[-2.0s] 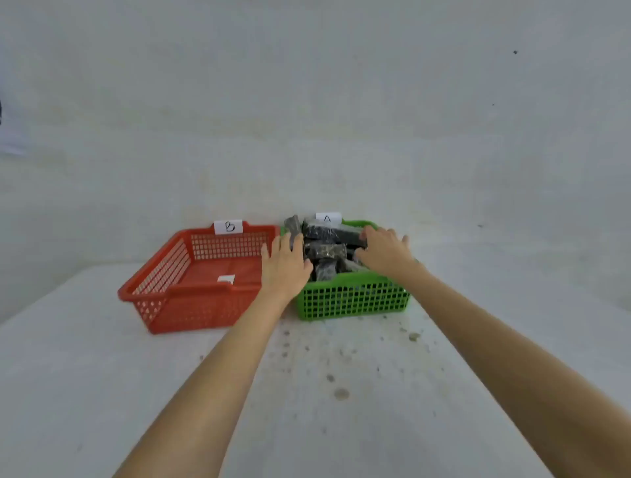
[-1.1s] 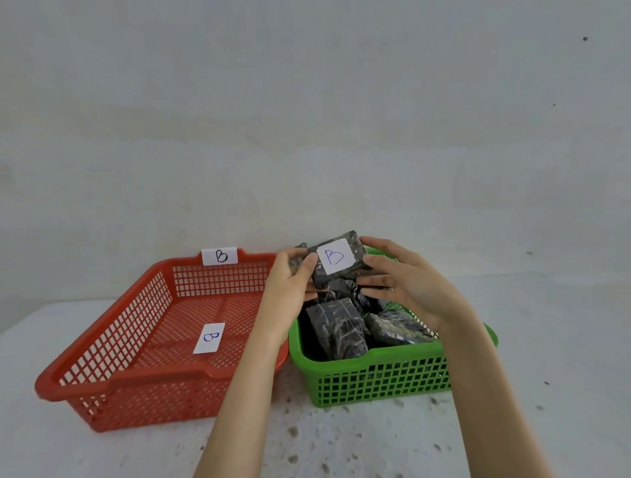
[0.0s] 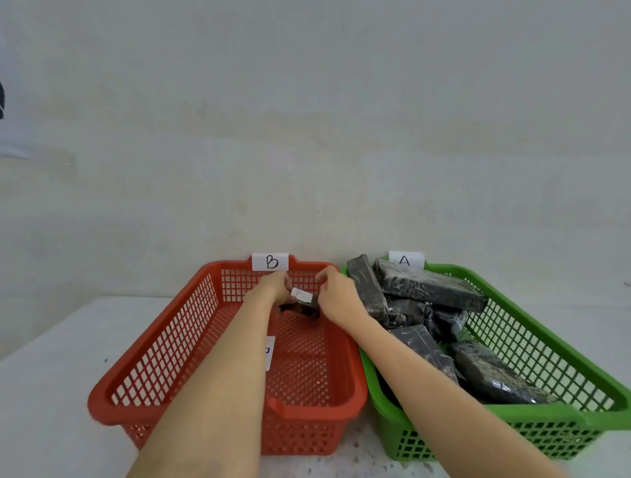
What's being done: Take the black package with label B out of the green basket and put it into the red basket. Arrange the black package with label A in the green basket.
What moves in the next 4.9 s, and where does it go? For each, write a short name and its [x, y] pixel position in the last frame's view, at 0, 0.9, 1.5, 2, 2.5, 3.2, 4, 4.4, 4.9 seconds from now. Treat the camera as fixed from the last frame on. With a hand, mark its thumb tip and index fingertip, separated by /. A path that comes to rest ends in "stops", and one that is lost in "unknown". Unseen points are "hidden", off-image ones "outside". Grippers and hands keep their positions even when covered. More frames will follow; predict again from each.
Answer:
long thin black package labeled A: [495, 375] [495, 375] [495, 375] [490, 370] [552, 259] [463, 252] [519, 356] [538, 369] [538, 369]
thick black box package labeled A: [424, 352] [424, 352] [424, 352] [424, 352] [424, 352] [424, 352] [427, 355] [433, 378] [436, 383]
left hand: [295, 299]/[291, 290] [299, 305]/[294, 290] [315, 287]/[304, 274] [468, 368]/[427, 320] [482, 266]/[418, 244] [462, 282]/[463, 300] [455, 391]/[414, 336] [448, 330]/[451, 310] [472, 368]/[434, 347]
right hand: [327, 288]/[318, 279] [341, 270]/[333, 261] [340, 253]/[327, 242] [489, 388]/[463, 346] [572, 253]/[543, 235] [461, 292]/[439, 273] [537, 374]/[503, 355] [457, 307]/[443, 327] [460, 310]/[471, 300]

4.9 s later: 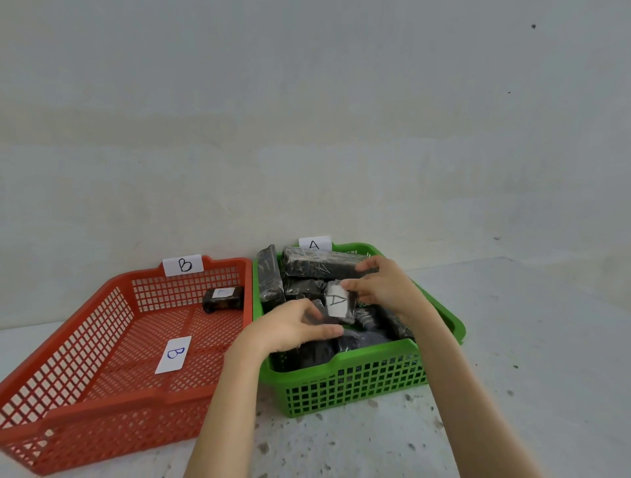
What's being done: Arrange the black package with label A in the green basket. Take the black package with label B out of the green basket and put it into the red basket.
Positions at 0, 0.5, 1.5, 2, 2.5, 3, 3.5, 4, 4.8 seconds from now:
small black package labeled A: [339, 302] [345, 322] hidden hidden hidden hidden hidden hidden hidden
slim flat black package labeled B: hidden hidden [373, 258] [176, 280] [168, 293] [176, 316] [173, 326] [179, 328] [178, 331]
thick black box package labeled A: [315, 345] [312, 322] [313, 336] stops
left hand: [344, 327]/[323, 316] [328, 354]/[288, 294] [355, 265]/[355, 258] [207, 288]/[208, 279] [182, 312]/[162, 307] [188, 326]/[172, 325] [203, 331]/[171, 327] [204, 338]/[184, 324] [230, 278]/[210, 290]
right hand: [340, 281]/[351, 270] [327, 345]/[335, 325] [405, 236]/[402, 231] [334, 263]/[320, 262] [316, 275]/[310, 275] [310, 277]/[307, 277] [295, 284]/[296, 275] [292, 286]/[295, 279] [292, 288]/[296, 280]

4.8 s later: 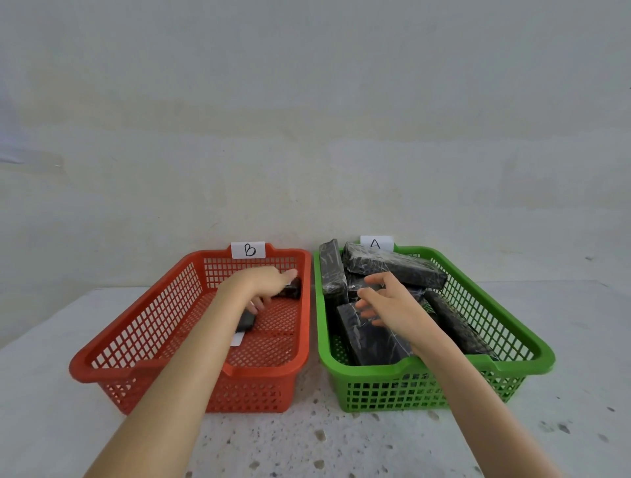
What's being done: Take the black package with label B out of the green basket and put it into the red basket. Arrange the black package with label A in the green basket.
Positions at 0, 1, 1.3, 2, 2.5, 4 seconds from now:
thick black box package labeled A: [373, 336] [370, 330] [380, 317] [375, 238] [427, 268] [468, 297]
large wide flat black package labeled A: [332, 269] [332, 269] [332, 269] [337, 280] [341, 288] [413, 303]
left hand: [295, 267]/[274, 276] [365, 299]/[323, 296] [381, 289]/[360, 292] [367, 242]/[384, 229] [340, 245]/[352, 260] [378, 292]/[354, 277]
right hand: [357, 284]/[360, 277] [365, 339]/[391, 325] [363, 329]/[376, 310] [403, 246]/[384, 202] [431, 268]/[435, 262] [453, 339]/[482, 332]

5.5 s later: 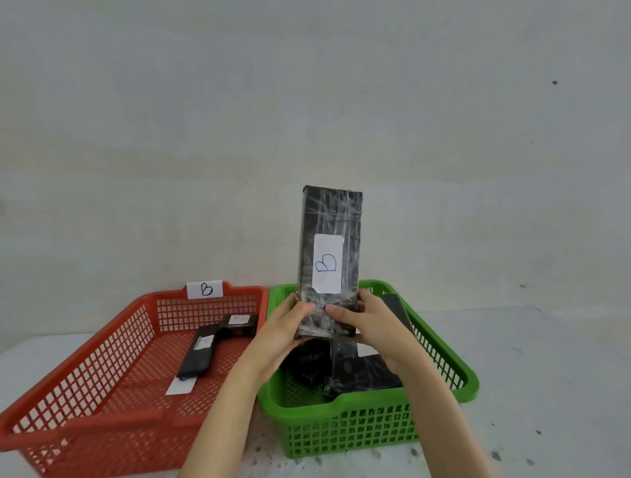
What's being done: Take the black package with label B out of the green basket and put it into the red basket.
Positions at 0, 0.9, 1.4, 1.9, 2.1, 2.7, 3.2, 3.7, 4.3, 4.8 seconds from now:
large wide flat black package labeled A: [396, 313] [396, 313] [396, 313] [396, 313] [396, 313] [396, 313] [396, 313] [396, 313] [405, 328] [404, 327]
long thick black package labeled B: [329, 260] [157, 288] [173, 307] [209, 364] [217, 363] [216, 362] [216, 360] [219, 358] [223, 367] [223, 367]
left hand: [315, 302]/[325, 290] [82, 256]/[94, 237] [172, 331]/[154, 317] [186, 373]/[197, 349] [190, 397]/[198, 366] [155, 385]/[190, 364] [158, 372]/[195, 338] [164, 371]/[201, 346] [312, 358]/[310, 308] [311, 338]/[325, 312]
right hand: [322, 305]/[327, 293] [222, 239]/[199, 269] [157, 328]/[172, 323] [195, 361]/[220, 375] [200, 395]/[225, 350] [233, 366]/[234, 368] [223, 363]/[225, 361] [222, 373]/[223, 365] [340, 359]/[342, 311] [346, 344]/[352, 305]

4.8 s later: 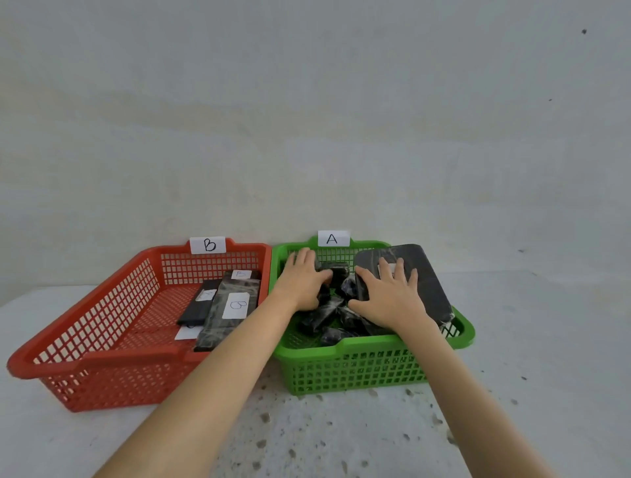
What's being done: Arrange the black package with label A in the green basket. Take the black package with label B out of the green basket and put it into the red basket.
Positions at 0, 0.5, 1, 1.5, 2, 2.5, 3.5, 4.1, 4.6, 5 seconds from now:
large wide flat black package labeled A: [404, 284] [396, 283] [395, 282] [356, 305] [356, 305] [356, 305] [356, 305] [356, 305] [375, 279] [361, 271]
small flat black package labeled B: hidden hidden [331, 298] [311, 246] [280, 251] [164, 275] [186, 291] stops
left hand: [313, 293]/[327, 269] [316, 320]/[299, 316] [312, 298]/[308, 285] [285, 275]/[287, 267] [277, 264]/[261, 256] [153, 286]/[155, 279] [179, 295]/[181, 291] [271, 283]/[251, 278] [320, 328]/[311, 338] [322, 337]/[324, 305]
right hand: [347, 298]/[354, 262] [341, 310]/[343, 273] [343, 309]/[345, 274] [335, 222]/[310, 241] [279, 225]/[285, 239] [215, 271]/[224, 265] [226, 274]/[234, 270] [293, 293]/[329, 245] [377, 272]/[404, 262] [371, 266]/[395, 258]

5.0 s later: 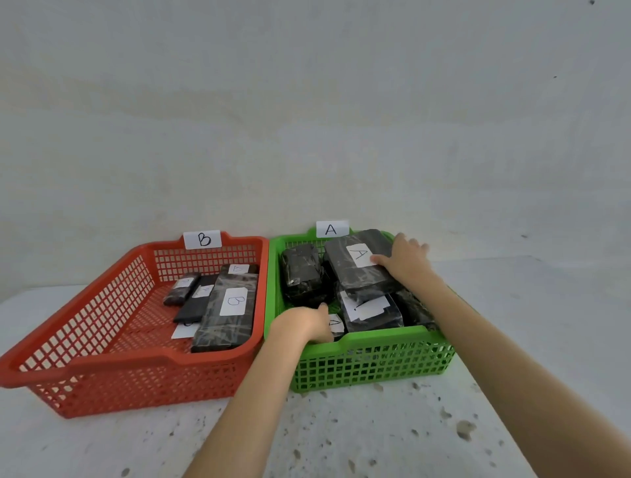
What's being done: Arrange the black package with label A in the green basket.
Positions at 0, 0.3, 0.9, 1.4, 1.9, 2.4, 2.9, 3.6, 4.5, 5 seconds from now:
long thin black package labeled A: [414, 309] [414, 309] [414, 309] [414, 309] [414, 309] [414, 309] [413, 302] [407, 299] [419, 237] [396, 285]
small black package labeled A: hidden hidden hidden [351, 315] [360, 269] hidden hidden hidden hidden hidden
large wide flat black package labeled A: [363, 262] [361, 263] [366, 272] [366, 272] [366, 272] [366, 272] [366, 272] [366, 272] [350, 279] [345, 282]
left hand: [324, 331]/[325, 298] [323, 334]/[328, 333] [314, 337]/[326, 310] [345, 278]/[347, 321] [336, 256]/[350, 264] [339, 325]/[339, 325] [343, 320]/[353, 321] [346, 325]/[346, 328] [347, 304]/[320, 310] [356, 319]/[335, 328]
right hand: [372, 256]/[398, 248] [354, 275]/[365, 259] [381, 320]/[378, 332] [364, 316]/[359, 327] [377, 268]/[366, 252] [393, 310]/[421, 316] [392, 327]/[411, 337] [396, 268]/[387, 269] [415, 264]/[422, 247] [400, 313]/[395, 300]

